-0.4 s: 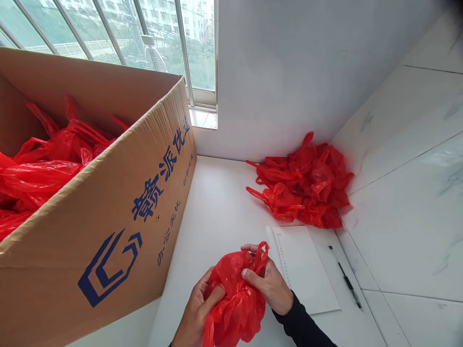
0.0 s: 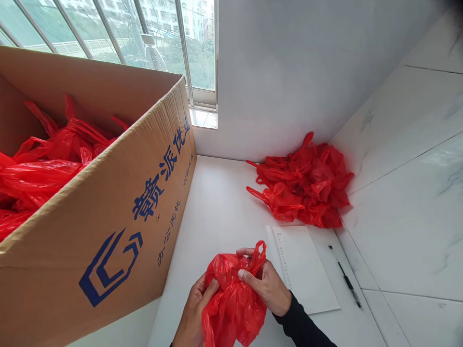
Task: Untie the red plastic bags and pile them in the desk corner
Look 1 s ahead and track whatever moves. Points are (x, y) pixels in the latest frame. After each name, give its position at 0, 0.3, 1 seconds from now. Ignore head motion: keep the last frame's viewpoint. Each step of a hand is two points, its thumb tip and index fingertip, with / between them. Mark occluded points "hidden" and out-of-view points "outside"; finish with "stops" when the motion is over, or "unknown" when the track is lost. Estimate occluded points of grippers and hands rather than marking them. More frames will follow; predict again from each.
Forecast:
knotted red plastic bag: (233, 299) (229, 292) (232, 284)
right hand: (241, 270)/(238, 254) (242, 271)/(241, 243) (245, 275)/(240, 264)

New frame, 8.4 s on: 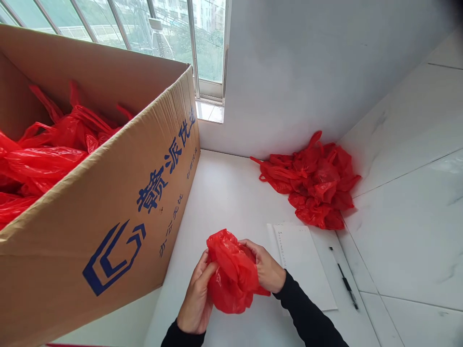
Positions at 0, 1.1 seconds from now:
knotted red plastic bag: (232, 273) (221, 266)
left hand: (221, 256)/(219, 240) (210, 261)/(212, 243)
right hand: (233, 265)/(232, 250) (237, 250)/(231, 243)

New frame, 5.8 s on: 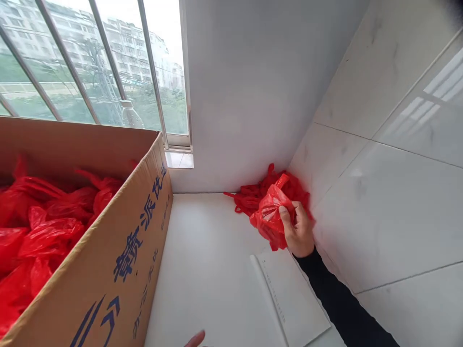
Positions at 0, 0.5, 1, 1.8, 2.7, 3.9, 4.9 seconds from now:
knotted red plastic bag: (275, 216) outside outside outside outside (212, 335) (218, 326)
right hand: (281, 212)/(281, 214) (236, 298)/(228, 291) (227, 302)/(225, 320) (215, 334)/(214, 304) (223, 309)/(217, 316) (221, 320)/(214, 303) (226, 327)/(220, 298)

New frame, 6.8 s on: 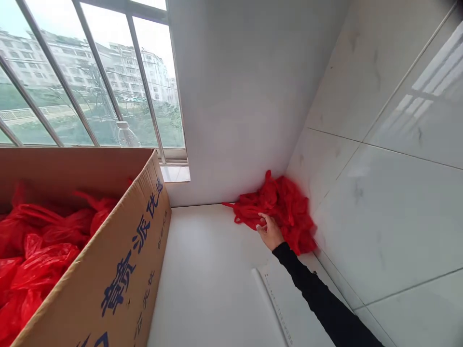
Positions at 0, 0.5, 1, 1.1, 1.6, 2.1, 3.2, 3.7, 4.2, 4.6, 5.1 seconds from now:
knotted red plastic bag: (269, 194) (268, 191) (237, 251) (216, 328) outside outside outside outside outside outside outside
right hand: (257, 225)/(257, 215) (267, 193)/(270, 190) (261, 242)/(258, 246) (251, 295)/(249, 298) (230, 323)/(222, 321) (229, 319)/(223, 315) (227, 334)/(222, 325) (228, 330)/(225, 331) outside (225, 341)/outside (225, 345)/(219, 343)

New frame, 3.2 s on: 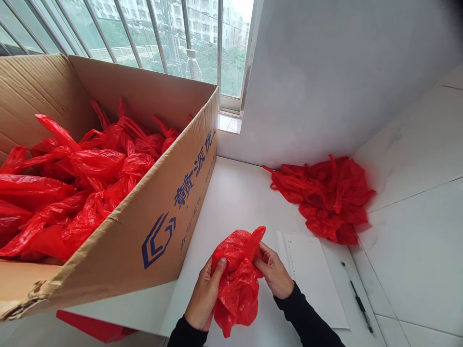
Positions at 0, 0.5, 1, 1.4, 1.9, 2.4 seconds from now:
knotted red plastic bag: (237, 280) (237, 282) (232, 275) (233, 268) stops
left hand: (230, 259)/(233, 248) (231, 264)/(235, 253) (231, 269)/(229, 254) (229, 269)/(229, 254) (235, 281)/(230, 252) (234, 278)/(231, 265)
right hand: (249, 256)/(244, 248) (249, 254)/(246, 253) (241, 277)/(235, 261) (245, 259)/(242, 269) (245, 261)/(239, 258) (240, 267)/(238, 261)

